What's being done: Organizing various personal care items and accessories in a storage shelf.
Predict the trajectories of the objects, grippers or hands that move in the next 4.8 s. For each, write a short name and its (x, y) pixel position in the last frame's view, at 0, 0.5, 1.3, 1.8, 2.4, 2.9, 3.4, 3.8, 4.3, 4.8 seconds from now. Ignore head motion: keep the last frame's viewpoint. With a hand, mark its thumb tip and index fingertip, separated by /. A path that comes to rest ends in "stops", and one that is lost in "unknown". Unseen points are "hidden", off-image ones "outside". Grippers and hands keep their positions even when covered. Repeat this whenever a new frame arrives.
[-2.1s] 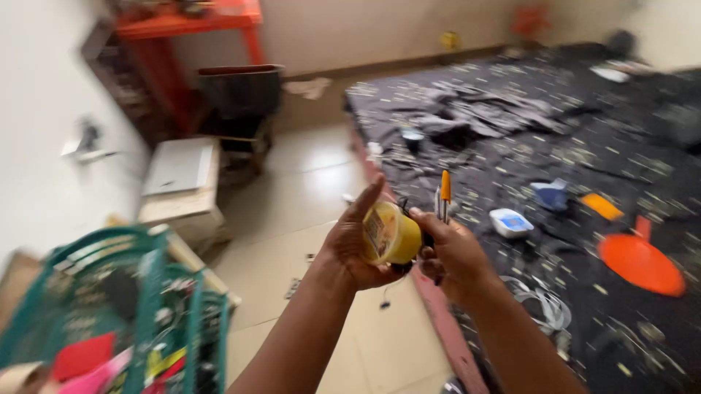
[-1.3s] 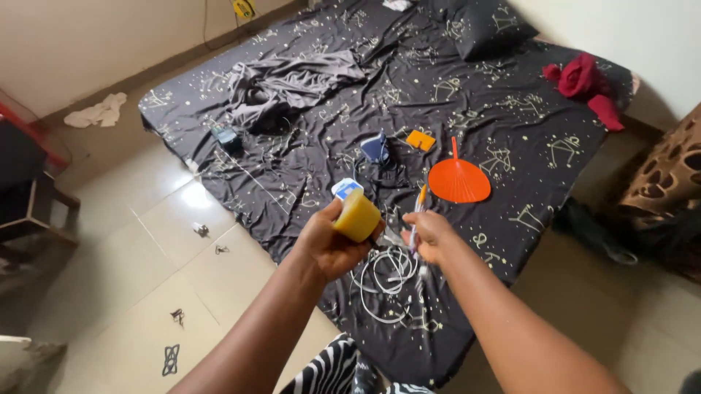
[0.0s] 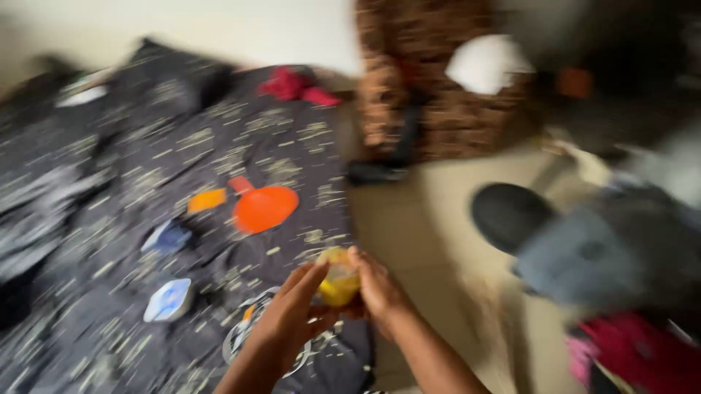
small yellow jar: (338, 278) outside outside outside outside outside outside outside outside outside
left hand: (318, 269)/(332, 269) (685, 289)/(693, 320) outside outside outside outside outside outside outside outside
right hand: (355, 249)/(337, 257) outside outside outside outside outside outside outside outside outside

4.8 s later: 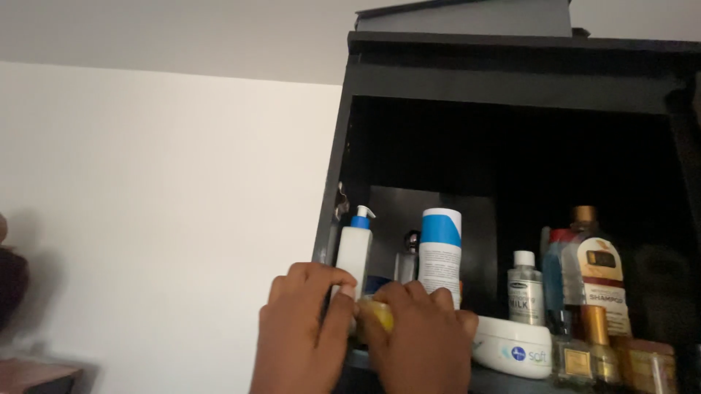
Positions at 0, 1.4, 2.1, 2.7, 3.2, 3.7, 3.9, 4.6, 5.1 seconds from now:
small yellow jar: (376, 317) (392, 350) (351, 250) hidden hidden hidden hidden hidden hidden
left hand: (342, 295)/(347, 286) (368, 333)/(372, 328) outside/(346, 391) outside unknown
right hand: (365, 322)/(381, 302) (396, 333)/(410, 311) (423, 393)/(431, 378) outside unknown

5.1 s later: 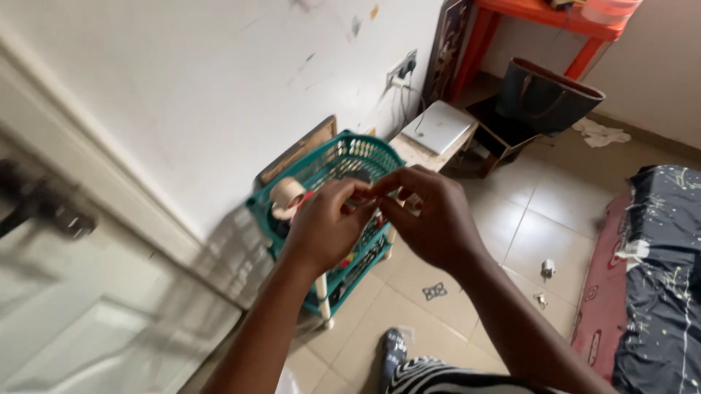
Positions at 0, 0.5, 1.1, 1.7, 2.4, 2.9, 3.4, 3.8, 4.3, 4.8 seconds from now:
small clear plastic bag: hidden (391, 184) (391, 184) (384, 181) (313, 186) (342, 196) (348, 194) (349, 191) (347, 199) (343, 196)
small metal trinkets: hidden hidden hidden hidden hidden hidden hidden (377, 182) (368, 180) (359, 177)
left hand: (377, 205)/(371, 193) (402, 116)/(399, 115) (375, 114)/(373, 116) (373, 163)/(374, 159) (343, 170)/(342, 166) (343, 175)/(340, 177) (352, 173)/(349, 178) (354, 168)/(350, 174) (351, 175)/(348, 183) (345, 172)/(342, 180)
right hand: (379, 200)/(378, 189) (410, 110)/(408, 100) (426, 114)/(425, 104) (395, 186)/(397, 191) (377, 183)/(379, 178) (373, 174)/(377, 172) (379, 185)/(375, 180) (386, 178)/(377, 181) (368, 190)/(365, 177) (361, 180)/(364, 181)

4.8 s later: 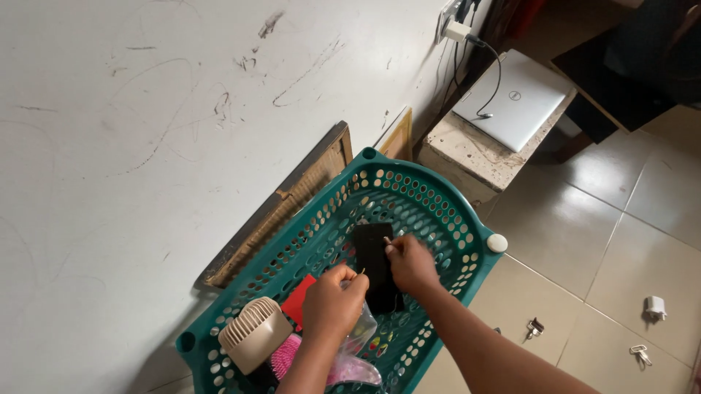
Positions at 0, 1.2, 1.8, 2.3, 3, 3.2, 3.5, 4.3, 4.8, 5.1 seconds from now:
small clear plastic bag: (359, 332) (343, 325) (339, 324) (336, 321) (340, 321) (341, 321) (338, 320) (329, 304) (335, 322) (338, 321)
razor blade: hidden (352, 223) (352, 223) (352, 223) (352, 223) (352, 223) (352, 223) (360, 224) (364, 224) (375, 221)
thin metal hairpins: (363, 273) (346, 268) (336, 265) (336, 259) (339, 261) (339, 262) (336, 258) (333, 239) (336, 253) (337, 252)
left hand: (363, 279)/(358, 289) (348, 276)/(343, 285) (340, 272)/(336, 277) (339, 267)/(336, 273) (342, 269)/(339, 272) (343, 269)/(338, 273) (340, 264)/(335, 269) (336, 241)/(340, 250) (340, 261)/(346, 268) (343, 261)/(349, 269)
right hand: (391, 250)/(395, 248) (370, 281)/(384, 272) (348, 240)/(352, 230) (347, 246)/(351, 237) (344, 240)/(358, 240) (343, 238)/(360, 240) (355, 234)/(368, 242) (340, 232)/(345, 244) (366, 232)/(378, 222) (363, 226)/(370, 232)

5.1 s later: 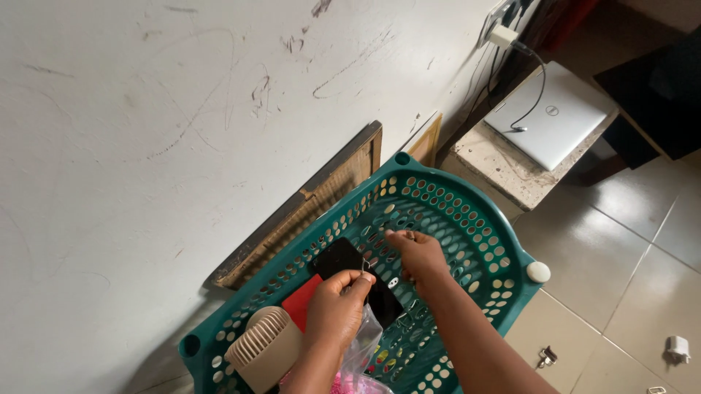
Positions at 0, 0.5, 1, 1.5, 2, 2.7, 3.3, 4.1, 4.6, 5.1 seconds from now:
small clear plastic bag: (363, 341) (408, 356) outside outside outside hidden hidden hidden hidden hidden
razor blade: (403, 234) (510, 239) outside hidden hidden hidden hidden hidden hidden hidden
thin metal hairpins: (364, 266) (430, 249) outside outside outside hidden hidden hidden hidden hidden
left hand: (371, 276)/(375, 285) (434, 263)/(436, 277) outside unknown
right hand: (389, 238)/(396, 245) (518, 228)/(529, 251) outside unknown

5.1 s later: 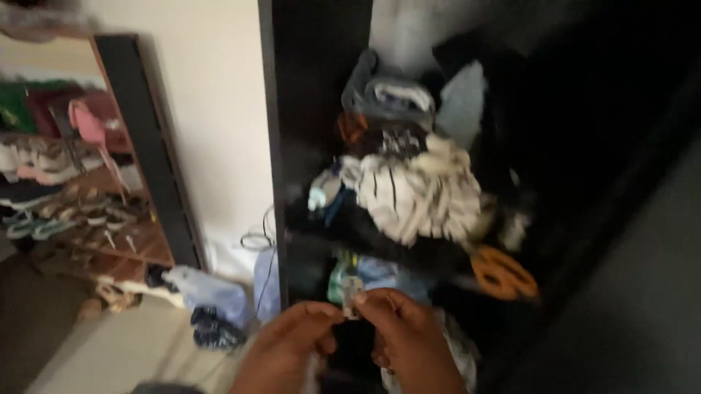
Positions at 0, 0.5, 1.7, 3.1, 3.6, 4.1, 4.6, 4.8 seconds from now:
small clear plastic bag: (310, 374) hidden (323, 352) hidden hidden hidden hidden hidden
razor blade: (352, 295) (364, 266) hidden hidden hidden hidden hidden hidden
left hand: (323, 317)/(335, 318) (336, 295)/(349, 296) (359, 299)/(379, 321) unknown
right hand: (365, 296)/(362, 310) (371, 260)/(376, 270) (499, 360)/(436, 292) unknown

